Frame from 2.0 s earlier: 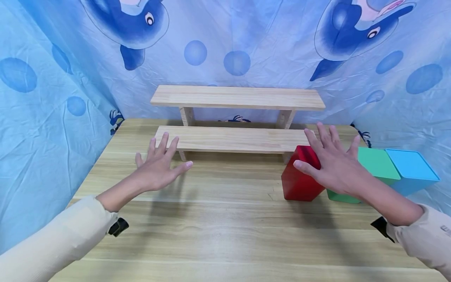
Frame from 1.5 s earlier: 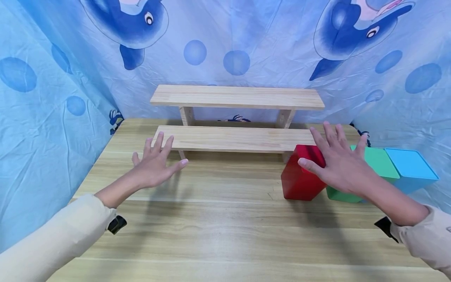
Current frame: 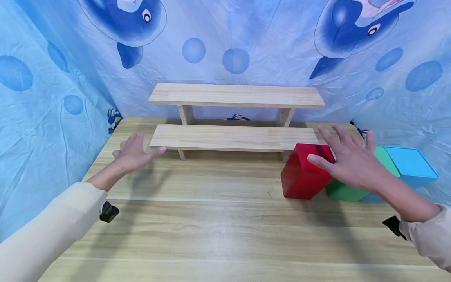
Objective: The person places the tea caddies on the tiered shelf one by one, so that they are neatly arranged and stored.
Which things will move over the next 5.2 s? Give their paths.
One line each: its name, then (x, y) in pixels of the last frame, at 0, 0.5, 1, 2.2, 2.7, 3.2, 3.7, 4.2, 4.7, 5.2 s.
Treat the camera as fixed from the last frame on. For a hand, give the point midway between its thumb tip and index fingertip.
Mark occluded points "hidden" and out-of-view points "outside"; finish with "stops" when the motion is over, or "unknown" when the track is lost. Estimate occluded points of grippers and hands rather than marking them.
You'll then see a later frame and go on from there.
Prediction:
red tea caddy: (305, 171) (305, 171) (305, 171) (305, 171) (305, 171) (305, 169) (305, 168) (302, 168) (294, 162) (283, 155)
right hand: (313, 142) (314, 145) (315, 151) (318, 156) (314, 159) (312, 159) (310, 160) (307, 158) (299, 151) (286, 146)

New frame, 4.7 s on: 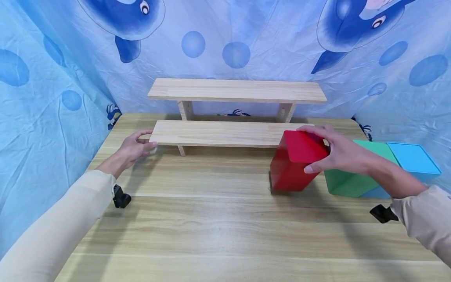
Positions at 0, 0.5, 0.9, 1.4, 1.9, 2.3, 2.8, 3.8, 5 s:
red tea caddy: (298, 161) (287, 154) (277, 149) (265, 144) (253, 138) (244, 133) (236, 127) (203, 111) (178, 111)
right hand: (301, 148) (288, 142) (277, 137) (263, 130) (249, 123) (238, 117) (229, 110) (194, 93) (166, 93)

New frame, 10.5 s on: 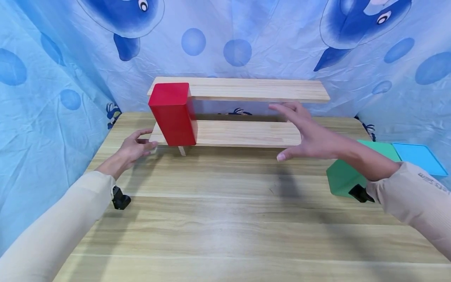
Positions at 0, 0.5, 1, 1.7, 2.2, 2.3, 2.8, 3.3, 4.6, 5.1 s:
right hand: (269, 132) (285, 137) (303, 139) (331, 144) (348, 142) (350, 142) (372, 141) (381, 148) (369, 159) (363, 158)

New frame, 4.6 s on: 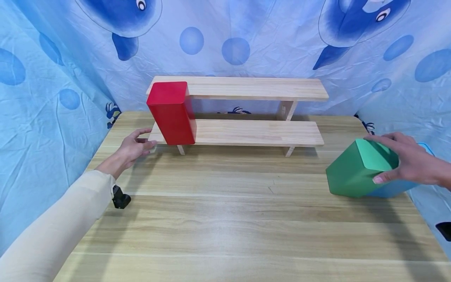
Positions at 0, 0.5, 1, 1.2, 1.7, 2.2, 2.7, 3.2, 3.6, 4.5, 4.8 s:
green tea caddy: (362, 168) (358, 168) (354, 166) (351, 167) (345, 165) (330, 159) (318, 154) (302, 145) (287, 134) (256, 116) (249, 113)
right hand: (368, 157) (362, 157) (358, 153) (356, 154) (349, 152) (333, 145) (319, 139) (301, 127) (284, 116) (248, 96) (239, 93)

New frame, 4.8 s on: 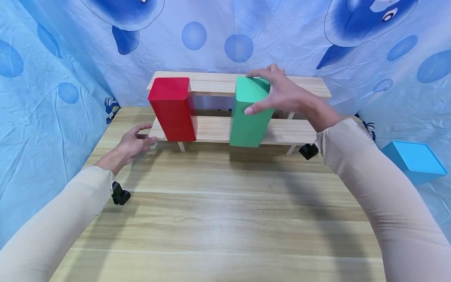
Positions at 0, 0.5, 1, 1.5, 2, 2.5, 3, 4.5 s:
green tea caddy: (252, 112) (241, 109) (237, 111) stops
right hand: (242, 91) (230, 90) (225, 92) (222, 92) (221, 88) (229, 85) (245, 90) (289, 110)

